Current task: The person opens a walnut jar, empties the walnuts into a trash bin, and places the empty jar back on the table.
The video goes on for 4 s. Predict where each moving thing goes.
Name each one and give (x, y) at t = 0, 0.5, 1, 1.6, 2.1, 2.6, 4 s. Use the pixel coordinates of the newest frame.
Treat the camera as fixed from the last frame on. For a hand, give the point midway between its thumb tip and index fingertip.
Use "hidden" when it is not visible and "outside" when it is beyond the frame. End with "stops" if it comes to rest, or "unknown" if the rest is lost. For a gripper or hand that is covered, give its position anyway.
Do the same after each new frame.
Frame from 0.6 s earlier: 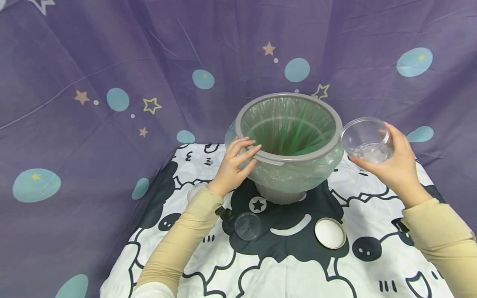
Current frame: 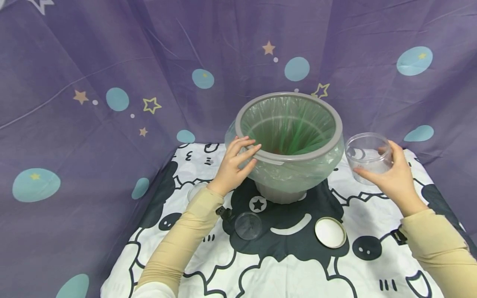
clear plastic jar: (369, 158) (363, 171) (356, 179) (357, 179) (354, 179) (355, 181) (359, 188)
right hand: (364, 155) (361, 167) (354, 174) (354, 173) (352, 176) (353, 181) (360, 190)

